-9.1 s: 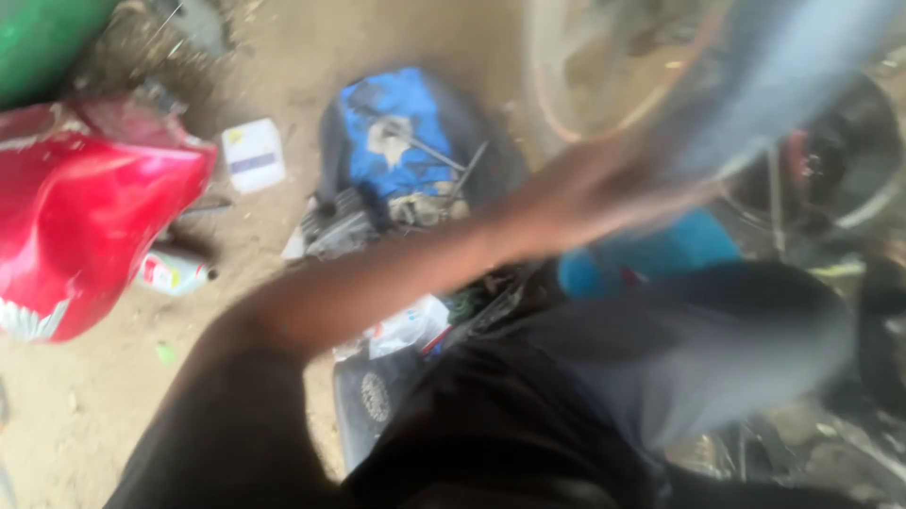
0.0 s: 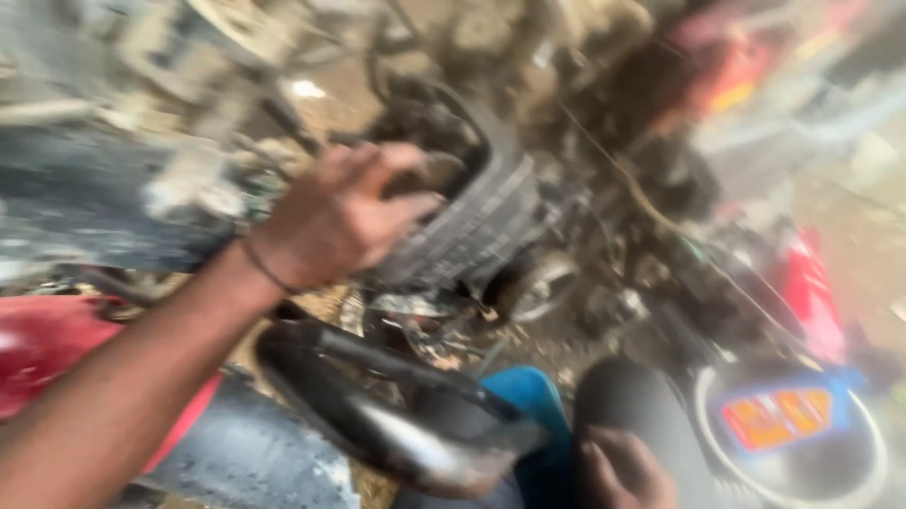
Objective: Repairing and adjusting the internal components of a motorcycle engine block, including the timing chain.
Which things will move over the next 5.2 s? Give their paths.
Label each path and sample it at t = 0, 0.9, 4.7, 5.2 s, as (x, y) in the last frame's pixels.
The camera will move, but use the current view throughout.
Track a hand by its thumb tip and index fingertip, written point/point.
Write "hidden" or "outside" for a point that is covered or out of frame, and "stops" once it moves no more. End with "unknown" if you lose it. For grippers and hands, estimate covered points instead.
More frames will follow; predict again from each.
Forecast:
toothed cam sprocket with timing chain: (429, 173) (403, 168) (434, 177) (444, 164)
left hand: (417, 220)/(429, 203) (387, 211)/(403, 192) (427, 203)/(434, 195) (439, 181)/(433, 178)
right hand: (588, 447)/(591, 435) (615, 443)/(616, 431) unknown

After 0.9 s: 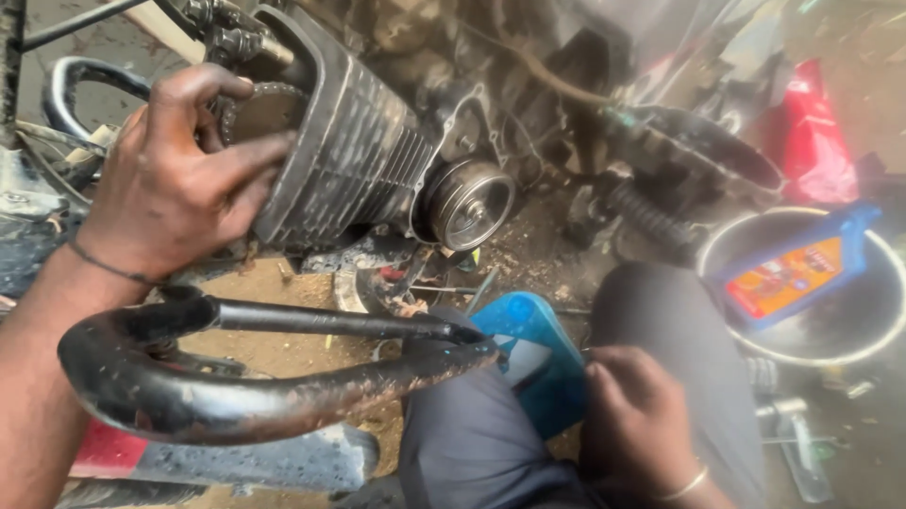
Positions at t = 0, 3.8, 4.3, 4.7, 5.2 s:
toothed cam sprocket with timing chain: (266, 122) (314, 125) (328, 106) (322, 103) (318, 101)
left hand: (270, 176)/(274, 151) (312, 157)/(319, 145) (326, 128)/(320, 127) (313, 131)/(321, 111) (317, 137)/(304, 123)

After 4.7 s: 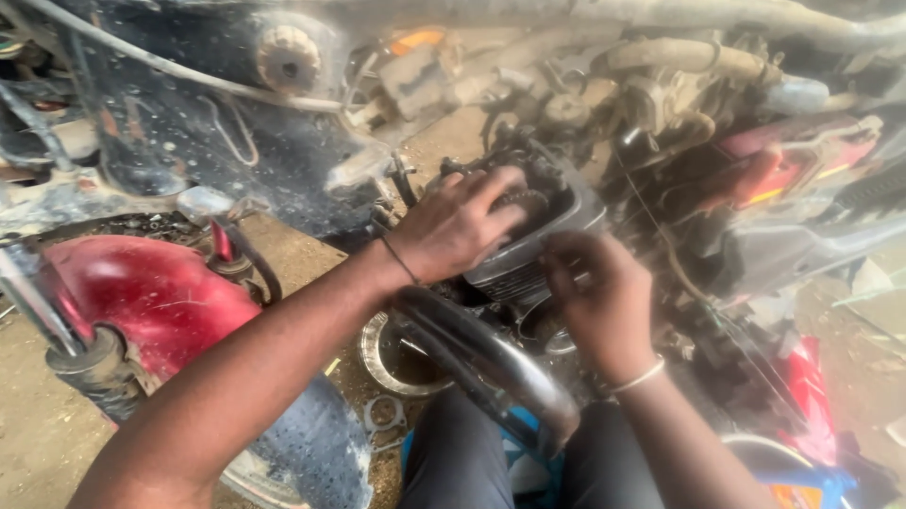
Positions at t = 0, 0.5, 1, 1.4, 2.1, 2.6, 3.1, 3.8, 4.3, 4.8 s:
toothed cam sprocket with timing chain: (521, 209) (521, 207) (520, 218) (518, 221) (516, 224) (517, 227) (517, 227) (531, 222) (525, 222) (506, 221)
small metal bolt: hidden hidden hidden hidden hidden (534, 276) (556, 274) hidden hidden hidden
left hand: (509, 224)/(519, 214) (509, 229)/(504, 216) (502, 226)/(496, 228) (503, 244)/(499, 230) (498, 237)/(493, 235) (519, 263)/(543, 243) (538, 275)/(553, 274) (515, 238)/(534, 231) (518, 231)/(529, 219) (499, 241)/(518, 231)
right hand: (550, 263)/(550, 242) (560, 247)/(568, 239) (564, 236)/(569, 225) (566, 246)/(569, 232) (563, 248)/(569, 239) (543, 287)/(540, 280) (555, 296)/(539, 290) (582, 288)/(577, 281) (582, 288)/(575, 280) (574, 290)/(571, 279)

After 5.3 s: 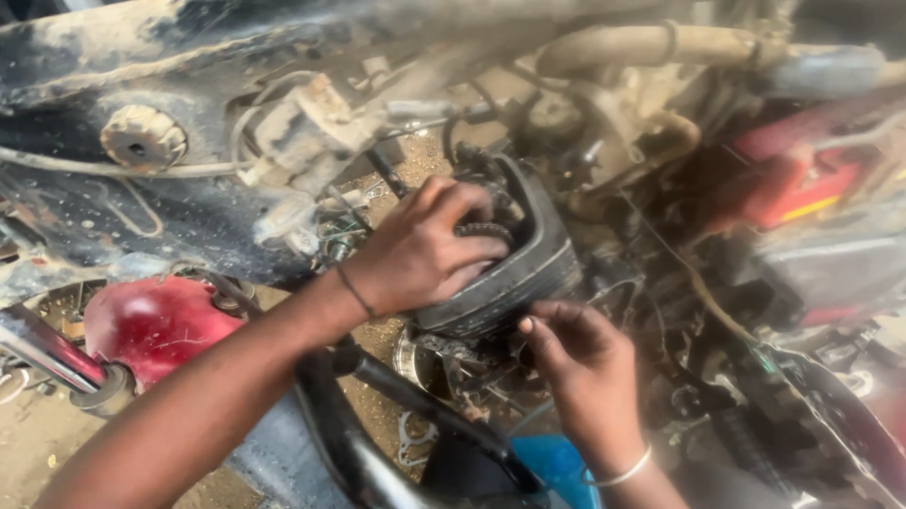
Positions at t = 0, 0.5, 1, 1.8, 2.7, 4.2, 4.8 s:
toothed cam sprocket with timing chain: (483, 242) (489, 243) (491, 242) (494, 240) (489, 223) (460, 199) (453, 204)
left hand: (481, 275)/(496, 250) (487, 268)/(497, 250) (481, 267)/(505, 254) (485, 272)/(510, 252) (492, 253)/(499, 238) (478, 228)/(494, 221) (471, 234)/(471, 215)
right hand: (529, 328)/(531, 313) (530, 330)/(532, 314) (529, 326)/(532, 315) (532, 327)/(536, 316) (682, 269)/(664, 273) (555, 354)/(568, 315) (572, 370)/(578, 318)

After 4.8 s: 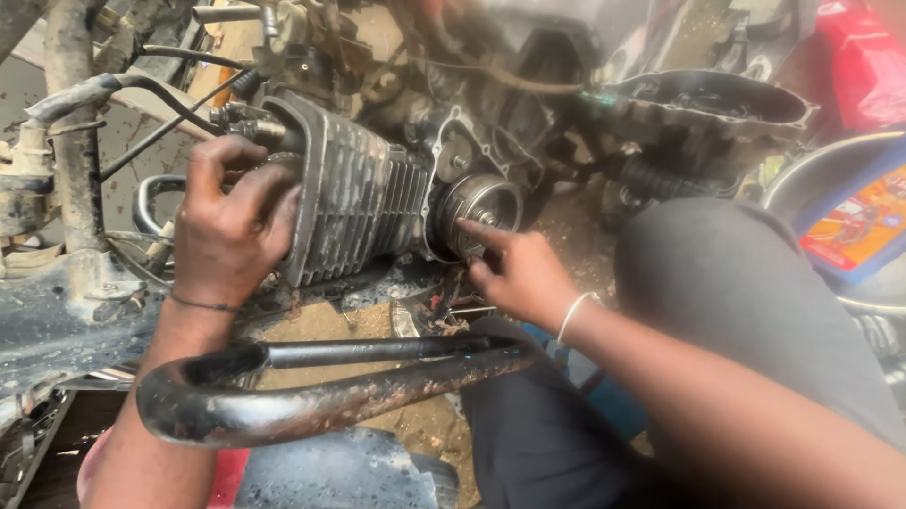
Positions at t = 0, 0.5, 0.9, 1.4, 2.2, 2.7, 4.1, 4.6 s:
toothed cam sprocket with timing chain: (269, 175) (267, 178) (274, 181) (235, 178) (231, 181) (230, 177) (249, 148) (294, 154)
round metal flywheel rotor: (478, 212) (478, 212) (478, 212) (478, 212) (455, 213) (453, 219) (471, 211) (478, 221)
left hand: (300, 193)/(281, 175) (296, 198)/(301, 175) (294, 194)/(288, 179) (255, 197)/(243, 189) (244, 204)/(231, 197) (242, 192)/(244, 177) (286, 177)/(280, 139) (310, 180)/(298, 145)
right hand: (478, 268)/(459, 216) (473, 263)/(454, 215) (454, 266)/(433, 197) (472, 296)/(484, 285) (457, 220)/(477, 230) (457, 232)/(477, 239) (446, 264)/(517, 169) (458, 269)/(529, 176)

